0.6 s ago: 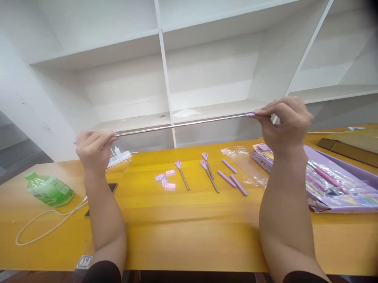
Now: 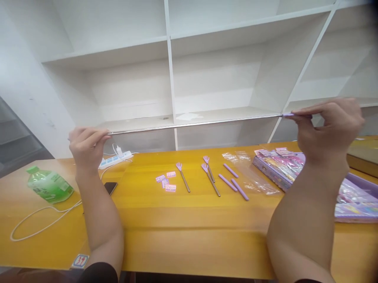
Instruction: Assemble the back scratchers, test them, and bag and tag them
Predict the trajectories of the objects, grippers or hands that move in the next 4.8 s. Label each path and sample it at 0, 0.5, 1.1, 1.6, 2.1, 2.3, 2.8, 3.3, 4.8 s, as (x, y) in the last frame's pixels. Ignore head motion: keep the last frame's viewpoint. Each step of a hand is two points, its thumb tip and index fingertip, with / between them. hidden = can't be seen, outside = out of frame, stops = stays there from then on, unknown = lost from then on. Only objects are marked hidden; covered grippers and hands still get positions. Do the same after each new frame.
purple telescopic back scratcher: (189, 125) (184, 126) (187, 126) (184, 128) (189, 128) (190, 127) (186, 136) (177, 143) (168, 157)
left hand: (110, 137)/(108, 135) (125, 137)/(122, 136) (122, 132)/(121, 133) (116, 133)/(115, 133) (125, 136)/(125, 137) (126, 136)/(126, 138) (154, 143)/(152, 145) (164, 145)/(162, 150) (173, 157)/(172, 159)
right hand: (283, 105)/(297, 118) (263, 119)/(264, 122) (267, 122)/(259, 119) (260, 125)/(255, 122) (266, 123)/(261, 119) (268, 122)/(263, 118) (234, 126)/(230, 127) (213, 133)/(208, 137) (193, 157)/(182, 157)

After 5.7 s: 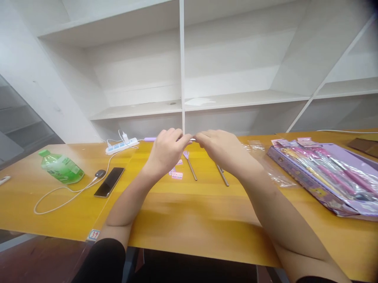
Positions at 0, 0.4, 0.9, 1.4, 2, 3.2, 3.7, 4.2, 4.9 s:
purple telescopic back scratcher: (180, 140) (185, 139) (184, 123) (205, 125) (214, 101) (223, 111) (199, 123) (181, 137) (177, 136)
left hand: (189, 139)/(185, 142) (187, 139)/(183, 140) (156, 125)/(154, 125) (131, 123)/(132, 126) (125, 113)/(117, 116) (129, 127)/(130, 125) (171, 131)/(168, 131) (185, 136)/(180, 138) (179, 137)/(178, 141)
right hand: (207, 144)/(201, 149) (209, 145)/(208, 150) (237, 123)/(234, 132) unknown

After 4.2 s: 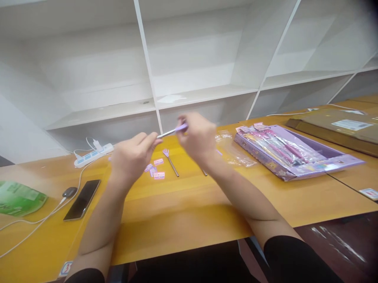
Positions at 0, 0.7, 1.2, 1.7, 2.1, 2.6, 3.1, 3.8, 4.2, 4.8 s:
purple telescopic back scratcher: (152, 139) (149, 139) (149, 140) (152, 141) (159, 137) (154, 137) (189, 116) (175, 142) (175, 140) (148, 125)
clear plastic sleeve bag: (230, 150) (230, 150) (230, 150) (234, 138) (208, 108) (140, 98) (133, 91) (60, 93) (66, 98) (61, 111)
left hand: (155, 138)/(152, 140) (151, 139)/(152, 143) (152, 140)/(153, 144) (152, 141)/(156, 134) (161, 138)/(167, 145) (167, 137)/(165, 144) (167, 137)/(163, 143) (117, 119)/(123, 126) (134, 122)/(136, 126) (109, 115)/(108, 117)
right hand: (184, 121)/(180, 121) (193, 141)/(192, 137) (225, 148)/(229, 146) (231, 125)/(237, 127) (201, 101)/(210, 103) (189, 102)/(187, 113) (196, 99)/(187, 118) (160, 139)/(162, 148) (160, 135)/(162, 142) (171, 134)/(172, 137)

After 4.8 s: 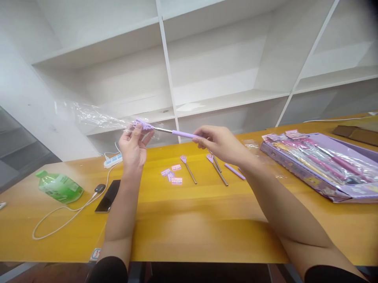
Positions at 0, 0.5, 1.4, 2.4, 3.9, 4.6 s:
purple telescopic back scratcher: (171, 131) (164, 133) (158, 127) (160, 129) (159, 125) (160, 121)
clear plastic sleeve bag: (106, 119) (140, 125) (154, 122) (154, 120) (148, 111) (147, 99)
left hand: (141, 123)/(139, 124) (171, 131)/(170, 132) (180, 137)/(179, 137) (180, 142)/(178, 141) (185, 155)/(184, 145) (183, 155)/(183, 147)
right hand: (193, 140)/(193, 143) (180, 143)/(190, 144) (184, 143)/(186, 144) (184, 157)/(185, 158) (183, 143)/(190, 157) (184, 145)/(189, 158)

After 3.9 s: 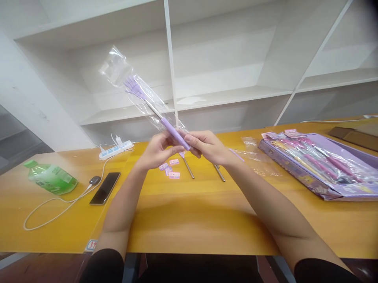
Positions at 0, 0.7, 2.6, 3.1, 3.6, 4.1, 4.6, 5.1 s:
purple telescopic back scratcher: (159, 116) (161, 111) (171, 164) stops
clear plastic sleeve bag: (148, 100) (147, 85) (171, 157) (169, 156) (169, 153) stops
small pink paper tag: (174, 175) (174, 175) (174, 175) (183, 155) (166, 166) stops
left hand: (186, 149)/(185, 139) (184, 149)/(184, 140) (174, 142)/(174, 141) (171, 140)/(171, 136) (171, 142)/(171, 136) (172, 139)/(170, 140) (170, 132)/(169, 136) (169, 142)/(165, 131)
right hand: (185, 137)/(191, 151) (186, 139)/(191, 153) (175, 173)/(171, 173) (182, 159)/(181, 163) (166, 169)/(162, 171) (166, 169)/(162, 171) (166, 171)/(167, 178) (167, 172)/(169, 180)

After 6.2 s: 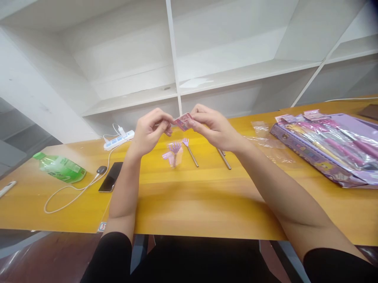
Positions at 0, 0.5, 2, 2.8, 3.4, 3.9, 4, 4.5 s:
small pink paper tag: (183, 122) (180, 122) (174, 135) (175, 139) (176, 134) stops
left hand: (171, 121)/(174, 126) (177, 124)/(179, 124) (174, 122)/(175, 124) (176, 124)/(177, 124) (176, 142)/(177, 127) stops
right hand: (188, 124)/(183, 131) (185, 125)/(189, 121) (180, 140)/(176, 139) (176, 140)/(178, 119) (183, 130)/(175, 129) (180, 138)/(175, 137) (180, 140)/(175, 138) (181, 136)/(178, 137)

